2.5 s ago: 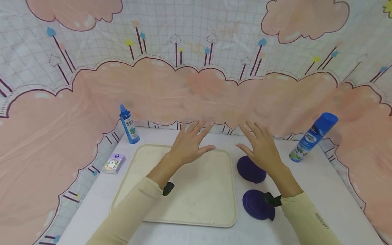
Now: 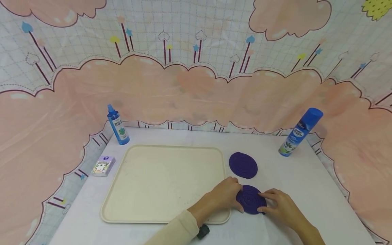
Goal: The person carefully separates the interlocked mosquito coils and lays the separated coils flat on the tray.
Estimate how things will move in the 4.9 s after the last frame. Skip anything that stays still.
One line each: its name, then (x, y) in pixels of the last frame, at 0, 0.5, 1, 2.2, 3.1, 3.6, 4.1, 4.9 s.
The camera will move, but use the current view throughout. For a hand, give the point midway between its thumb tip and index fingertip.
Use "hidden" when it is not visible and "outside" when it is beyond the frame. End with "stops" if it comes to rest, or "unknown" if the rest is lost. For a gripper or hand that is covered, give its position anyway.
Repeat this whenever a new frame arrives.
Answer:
small purple mosquito coil: (251, 199) (251, 200) (251, 199) (253, 199) (231, 166) (212, 150) (196, 139) (191, 138)
small purple mosquito coil: (252, 199) (252, 200) (252, 199) (253, 199) (231, 166) (213, 150) (197, 139) (192, 138)
left hand: (238, 202) (237, 202) (238, 202) (240, 200) (219, 165) (201, 149) (184, 138) (178, 138)
right hand: (254, 202) (255, 202) (255, 199) (257, 197) (237, 164) (220, 148) (205, 138) (201, 137)

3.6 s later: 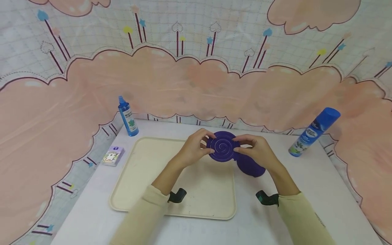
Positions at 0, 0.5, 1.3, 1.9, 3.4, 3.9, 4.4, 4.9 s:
small purple mosquito coil: (222, 146) (207, 135) (201, 133) (203, 135) (203, 138) stops
small purple mosquito coil: (223, 146) (207, 135) (202, 133) (204, 135) (205, 138) stops
left hand: (210, 145) (193, 133) (187, 133) (188, 136) (188, 137) (189, 136) stops
right hand: (229, 145) (214, 134) (211, 133) (213, 133) (213, 136) stops

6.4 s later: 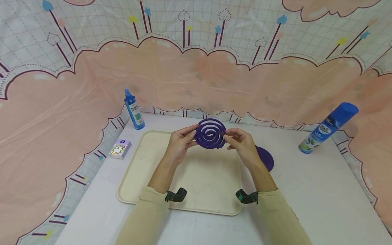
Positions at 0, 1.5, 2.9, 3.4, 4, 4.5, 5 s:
small purple mosquito coil: (209, 134) (192, 124) (174, 143) (176, 144) stops
small purple mosquito coil: (212, 133) (223, 127) (210, 148) (210, 147) (210, 148) stops
left hand: (192, 129) (176, 126) (164, 144) (165, 148) stops
right hand: (220, 135) (229, 132) (213, 149) stops

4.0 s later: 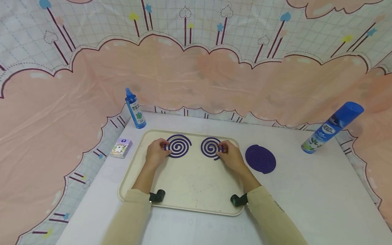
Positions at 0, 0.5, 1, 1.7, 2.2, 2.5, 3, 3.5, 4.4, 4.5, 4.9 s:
left hand: (166, 147) (165, 149) (165, 148) (168, 146) (188, 139) (201, 139) (226, 148) (243, 152) (249, 155) stops

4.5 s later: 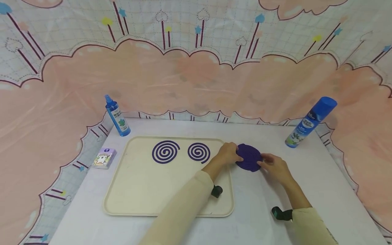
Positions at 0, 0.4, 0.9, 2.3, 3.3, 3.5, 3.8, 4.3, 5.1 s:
large purple mosquito coil: (249, 157) (249, 157) (248, 157) (246, 155) (229, 139) (226, 134) (217, 126) (200, 120) (193, 128)
large purple mosquito coil: (249, 157) (249, 157) (248, 157) (246, 155) (229, 139) (226, 134) (217, 126) (200, 120) (193, 128)
left hand: (236, 154) (235, 155) (235, 155) (231, 151) (214, 139) (210, 134) (201, 126) (183, 120) (176, 129)
right hand: (255, 158) (255, 157) (253, 158) (253, 157) (238, 140) (236, 134) (228, 125) (214, 120) (206, 129)

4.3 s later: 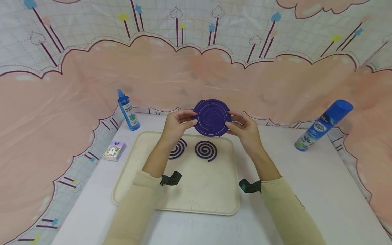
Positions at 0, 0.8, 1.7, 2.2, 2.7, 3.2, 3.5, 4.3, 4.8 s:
large purple mosquito coil: (212, 118) (204, 126) (206, 129) (205, 130) (205, 131) stops
large purple mosquito coil: (212, 118) (204, 126) (206, 129) (207, 130) stops
left hand: (193, 118) (185, 126) (187, 130) (186, 132) (186, 132) (186, 132) (187, 133) (187, 130) (187, 129)
right hand: (223, 118) (215, 127) (217, 129) (217, 129) (217, 130) (218, 130) (216, 133) stops

